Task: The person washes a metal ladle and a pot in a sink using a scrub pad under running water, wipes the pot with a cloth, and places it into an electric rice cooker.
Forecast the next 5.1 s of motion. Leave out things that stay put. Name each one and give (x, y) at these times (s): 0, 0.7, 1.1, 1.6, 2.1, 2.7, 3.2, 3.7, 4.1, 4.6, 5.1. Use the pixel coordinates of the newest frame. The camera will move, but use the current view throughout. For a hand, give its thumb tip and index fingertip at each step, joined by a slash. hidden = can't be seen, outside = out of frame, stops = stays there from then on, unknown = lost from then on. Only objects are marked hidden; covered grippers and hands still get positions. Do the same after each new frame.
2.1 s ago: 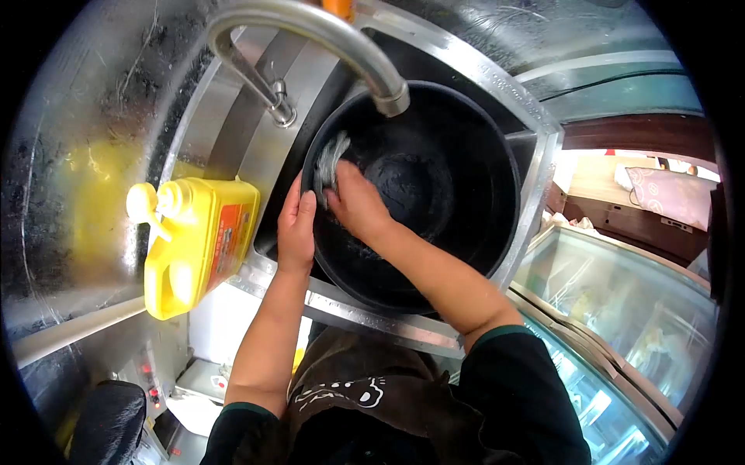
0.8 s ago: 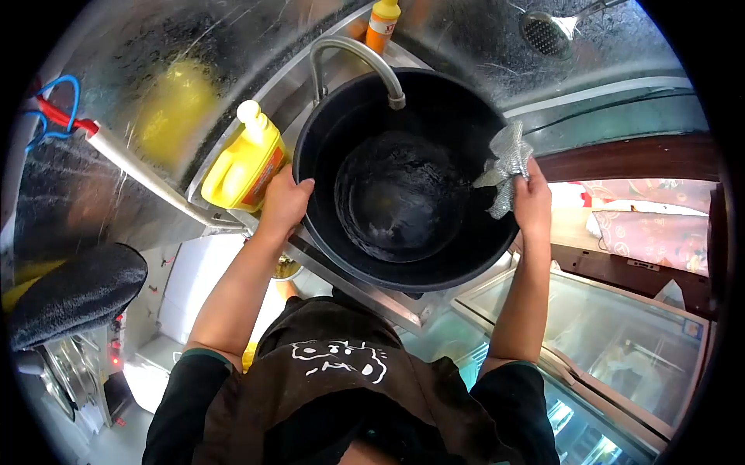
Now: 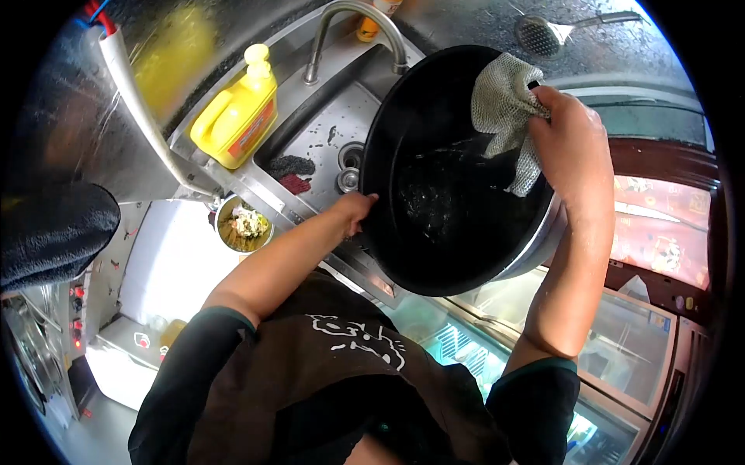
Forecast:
large black speckled pot: (461, 171) (457, 176) (447, 174) (487, 180) (528, 183) (548, 247) (523, 328) (396, 411) outside outside outside
silver mesh scrub cloth: (510, 114) (437, 113) (462, 111) (553, 149) (531, 113) (584, 138) hidden hidden hidden hidden hidden
left hand: (378, 194)/(370, 205) (403, 201)/(393, 200) (408, 204)/(401, 203) (413, 202)/(402, 185) (527, 273)/(518, 263) (550, 229)/(548, 216) (559, 338)/(552, 313) (484, 457)/(493, 428) outside outside outside/(138, 460)
right hand: (545, 117)/(541, 89) (452, 116)/(456, 110) (471, 114)/(471, 99) (569, 166)/(572, 135) (581, 149)/(581, 128) (631, 182)/(631, 169) (580, 202)/(579, 188) (477, 316)/(471, 300) (456, 313)/(443, 299) outside unknown

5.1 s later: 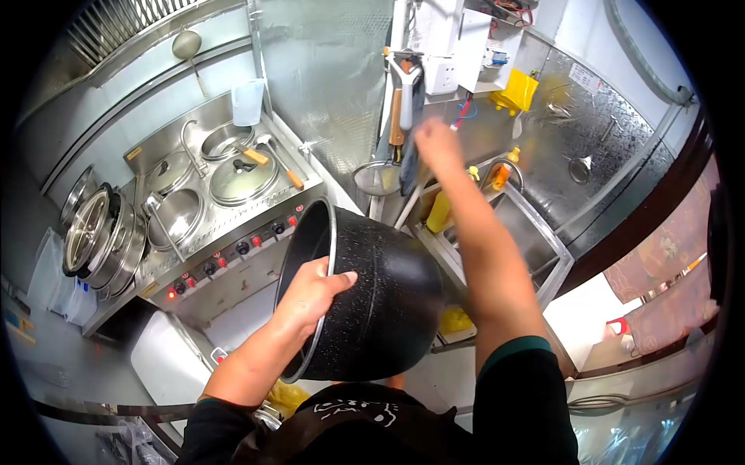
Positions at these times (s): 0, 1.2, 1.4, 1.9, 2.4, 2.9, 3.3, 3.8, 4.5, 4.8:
large black speckled pot: (361, 293) (309, 280) (315, 269) (262, 248) (290, 239) (307, 258) (288, 266) (275, 285) (264, 315) (264, 314)
dark gray and green towel: (411, 157) (334, 254) (306, 204) (322, 274) (337, 326) (332, 200) (339, 212) (348, 226) (451, 70) (397, 83)
left hand: (357, 275)/(362, 267) (284, 264)/(291, 254) (281, 268)/(286, 251) (179, 241)/(197, 226) (225, 229)/(230, 220) (256, 243)/(256, 228) (213, 251)/(217, 240) (203, 269)/(206, 257) (220, 294)/(223, 281) (228, 295)/(231, 281)
right hand: (420, 126)/(426, 130) (335, 280)/(332, 251) (305, 212)/(309, 198) (309, 230)/(296, 239) (357, 278)/(342, 268) (333, 199)/(330, 198) (315, 275)/(302, 280) (350, 260)/(339, 250) (453, 59)/(451, 58) (392, 64)/(410, 61)

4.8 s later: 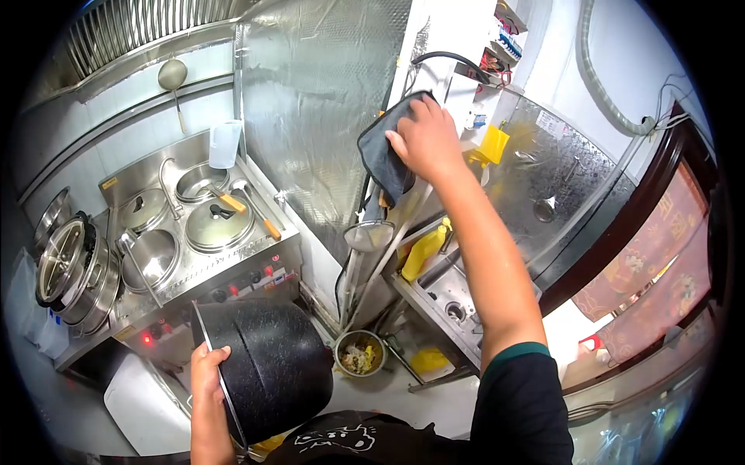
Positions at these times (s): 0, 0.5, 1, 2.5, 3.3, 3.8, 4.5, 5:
large black speckled pot: (265, 370) (278, 359) (337, 360) (561, 308) (571, 272) (569, 250) (576, 250) (598, 301)
dark gray and green towel: (390, 149) (397, 172) (397, 172) (397, 172) (397, 172) hidden hidden hidden
left hand: (227, 352)/(229, 338) (247, 343)/(251, 327) (325, 341)/(331, 330) (571, 328)/(567, 325) (588, 286)/(576, 283) (563, 276)/(554, 267) (556, 255)/(553, 252) (629, 295)/(624, 293)
right hand: (392, 135)/(407, 131) (418, 195)/(421, 190) (391, 390)/(373, 393) (562, 392)/(553, 394) (582, 307)/(576, 311) (591, 261)/(585, 263) (597, 265)/(592, 267) (577, 339)/(572, 344)

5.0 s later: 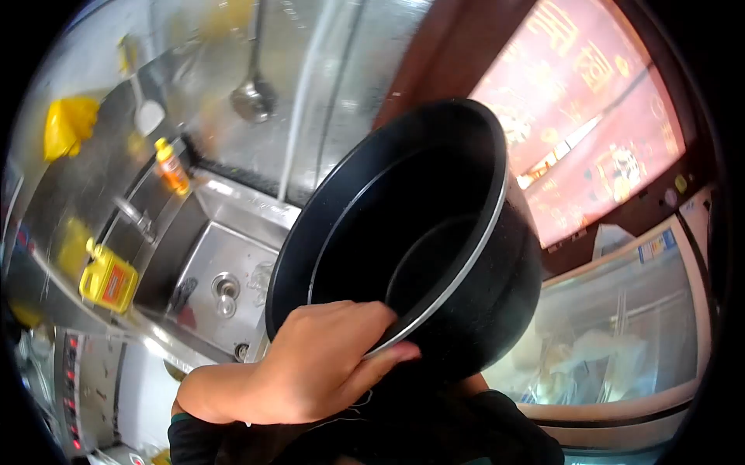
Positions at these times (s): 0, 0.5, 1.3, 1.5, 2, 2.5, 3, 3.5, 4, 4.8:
large black speckled pot: (410, 244) (471, 260) (509, 218) (507, 199) (513, 158) (511, 140) (519, 124) (542, 128) (572, 145) (615, 168)
pink printed split door curtain: (576, 128) (576, 128) (576, 128) (576, 128) (560, 138) (577, 346) stops
left hand: (411, 354)/(380, 345) (531, 275)/(518, 273) (531, 183)/(520, 184) (516, 175)/(508, 174) (517, 137)/(518, 136) (511, 128)/(509, 128) (488, 107)/(482, 102) (521, 123)/(520, 124) (555, 135)/(556, 136) (613, 166)/(615, 168)
right hand: (417, 283)/(413, 289) (467, 343)/(460, 349) (527, 261)/(520, 262) (544, 213)/(542, 212) (560, 163)/(556, 165) (508, 136)/(509, 137) (529, 118)/(527, 118) (559, 130)/(560, 131) (587, 151)/(588, 154) (623, 165)/(623, 165)

